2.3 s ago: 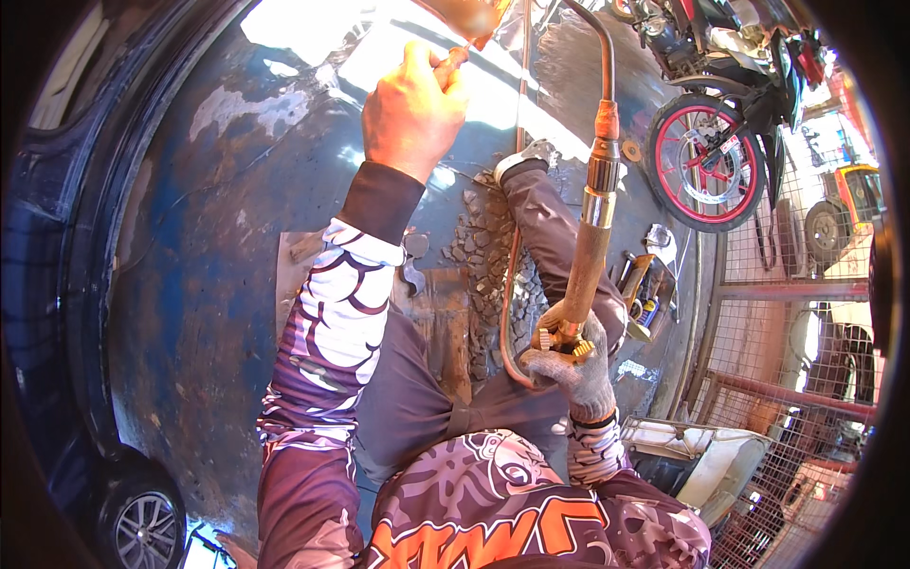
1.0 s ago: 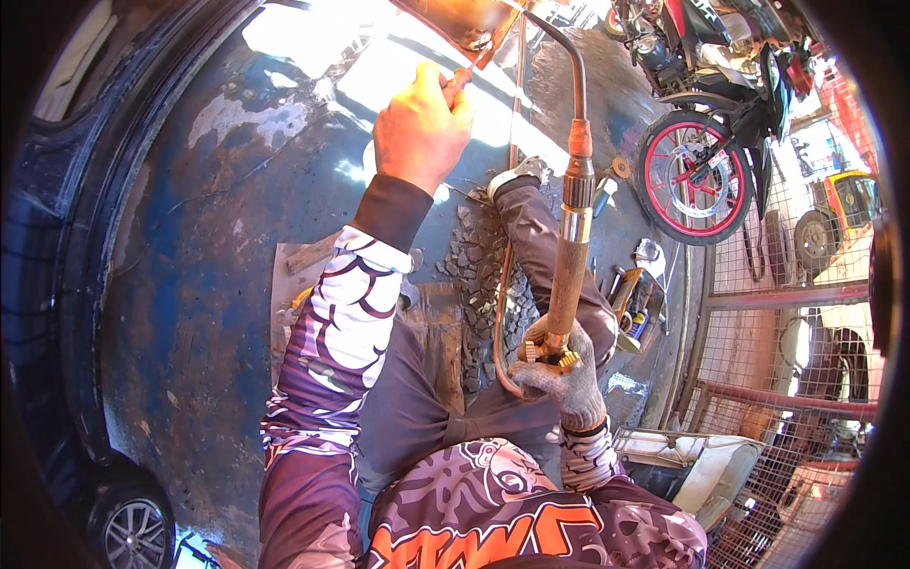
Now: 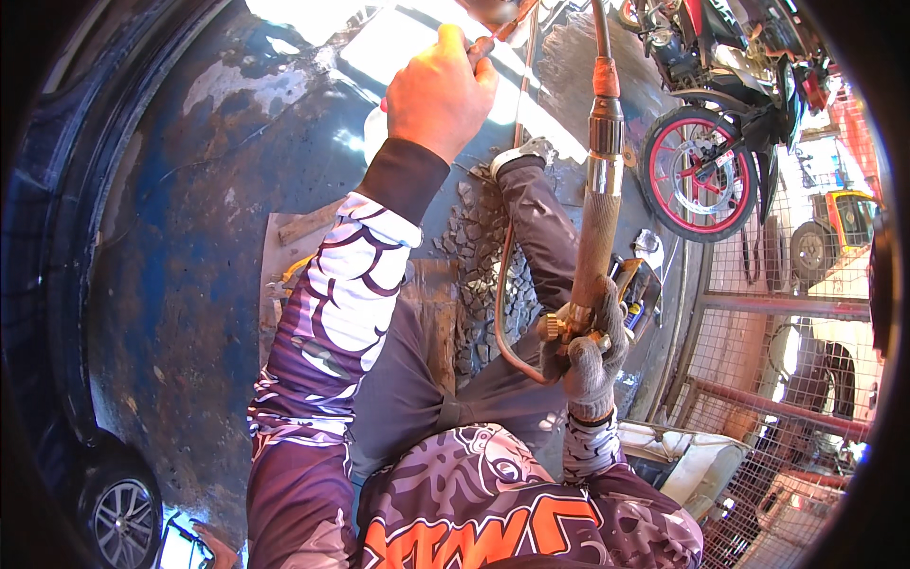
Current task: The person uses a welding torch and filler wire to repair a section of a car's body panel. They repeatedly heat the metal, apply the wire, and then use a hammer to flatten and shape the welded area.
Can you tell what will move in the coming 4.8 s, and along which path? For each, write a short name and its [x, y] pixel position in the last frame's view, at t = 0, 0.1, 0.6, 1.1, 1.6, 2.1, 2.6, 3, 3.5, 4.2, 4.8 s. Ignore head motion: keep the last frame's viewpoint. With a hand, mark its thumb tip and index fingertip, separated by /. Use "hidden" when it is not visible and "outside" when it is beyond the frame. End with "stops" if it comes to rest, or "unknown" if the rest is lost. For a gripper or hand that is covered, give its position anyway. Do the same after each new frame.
gas welding torch: [604, 178] [606, 178] [474, 194] [470, 206] [476, 216] [528, 220] [551, 201] [560, 195] [564, 175] [565, 167] [566, 166]
dark-handled screwdriver: [481, 48] [481, 48] [515, 306] [519, 330] [488, 298] [467, 36] [484, 32] [483, 29] [497, 36] [510, 34] [513, 34]
left hand: [484, 63]/[458, 54] [486, 63]/[459, 55] [479, 313]/[498, 268] [497, 338]/[504, 293] [499, 322]/[459, 257] [462, 43]/[451, 38] [489, 37]/[461, 43] [481, 30]/[457, 32] [499, 28]/[476, 37] [495, 30]/[476, 34] [499, 26]/[484, 29]
right hand: [573, 350]/[589, 276] [575, 346]/[589, 273] [538, 288]/[508, 236] [529, 321]/[497, 255] [503, 317]/[502, 269] [525, 321]/[537, 279] [538, 308]/[553, 266] [543, 304]/[558, 259] [539, 274]/[567, 228] [539, 266]/[572, 215] [541, 262]/[574, 211]

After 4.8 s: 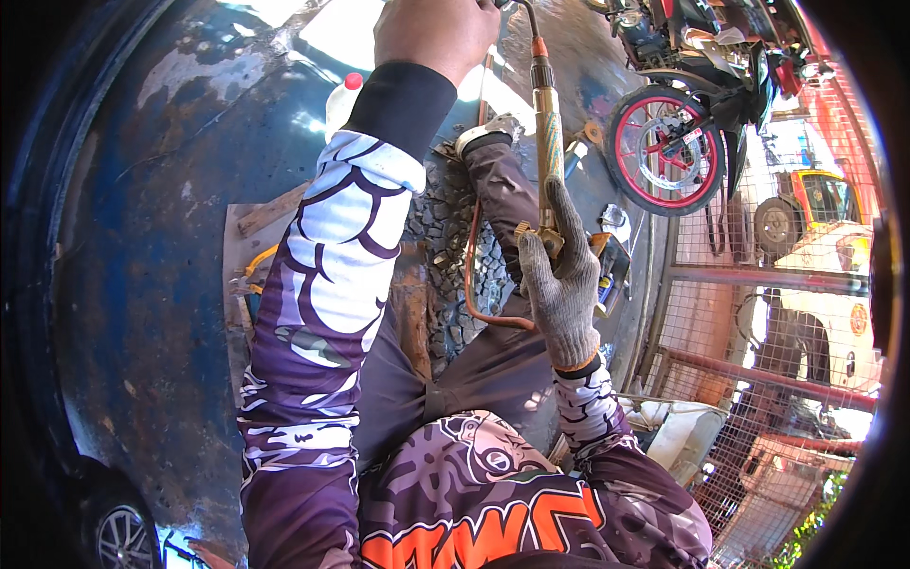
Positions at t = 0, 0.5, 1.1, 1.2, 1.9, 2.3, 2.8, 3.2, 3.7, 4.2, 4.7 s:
gas welding torch: [549, 139] [552, 135] [556, 135] [555, 136] [559, 132] [558, 132] [558, 133] [559, 137] [622, 160] [717, 243] [705, 218]
dark-handled screwdriver: [499, 4] outside hidden hidden hidden hidden hidden hidden hidden [477, 6] [471, 11]
left hand: outside outside outside/[472, 1] outside/[472, 2] outside outside outside/[471, 2] outside/[471, 4] [499, 2]/[471, 3] [481, 13]/[458, 14] [475, 18]/[454, 16]
right hand: [525, 239]/[557, 186] [528, 239]/[561, 185] [538, 238]/[569, 180] [538, 238]/[568, 181] [539, 242]/[569, 184] [541, 239]/[569, 183] [541, 240]/[572, 183] [542, 245]/[573, 187] [577, 265]/[618, 218] [670, 302]/[698, 271] [652, 309]/[672, 264]

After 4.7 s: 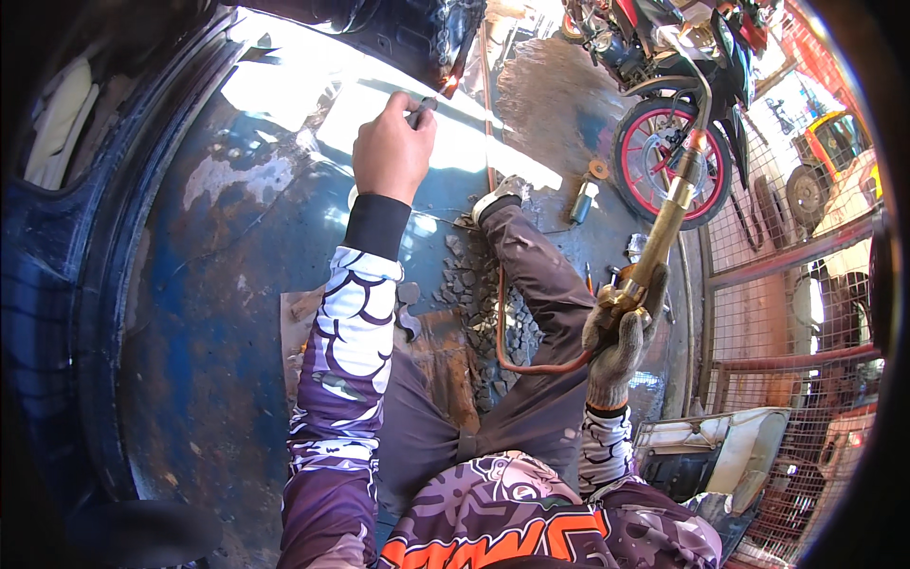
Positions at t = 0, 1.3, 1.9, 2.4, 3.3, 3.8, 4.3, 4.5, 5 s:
gas welding torch: [671, 216] [610, 278] [598, 269] [525, 259] [554, 253] [574, 170] [552, 207] [509, 238] [480, 278]
coil of filler wire: hidden [353, 386] [331, 372] [302, 317] [356, 159] [415, 67] [386, 121] [345, 184] [332, 153]
left hand: [427, 115]/[414, 117] [355, 405]/[342, 402] [332, 386]/[328, 381] [313, 347]/[306, 325] [349, 183]/[367, 171] [406, 81]/[436, 95] [396, 125]/[390, 128] [340, 211]/[326, 196] [302, 162]/[305, 145]
right hand: [634, 316]/[658, 271] [618, 339]/[617, 295] [603, 347]/[591, 312] [538, 357]/[542, 299] [568, 389]/[569, 320] [598, 317]/[585, 242] [581, 324]/[565, 272] [552, 333]/[544, 285] [517, 339]/[508, 300]

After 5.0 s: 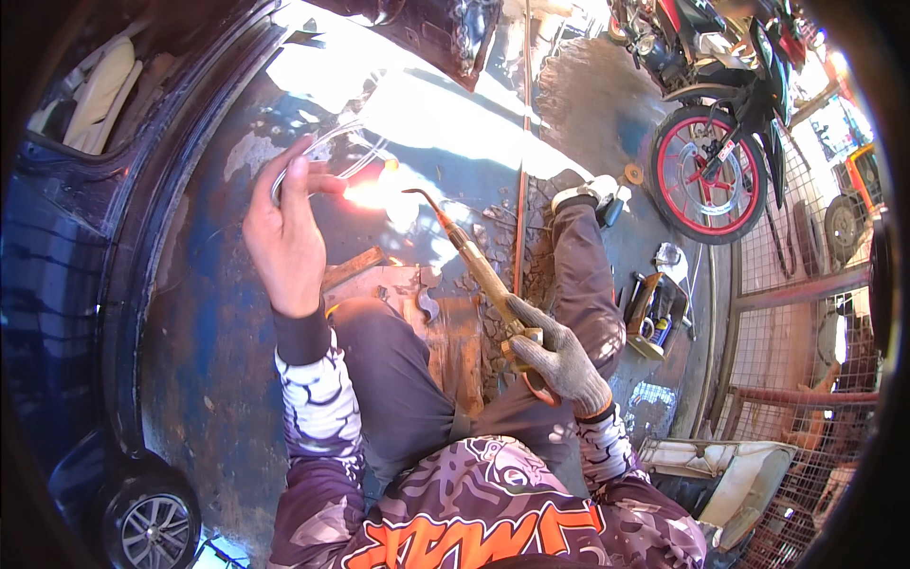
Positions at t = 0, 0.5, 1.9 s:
gas welding torch: [486, 277] [563, 218] [566, 185]
coil of filler wire: [336, 151] [383, 140] [387, 48]
left hand: [302, 161]/[310, 143] [381, 191]/[390, 157] [383, 85]/[398, 61]
right hand: [515, 343]/[513, 302] [571, 313]/[579, 268] [583, 296]/[587, 249]

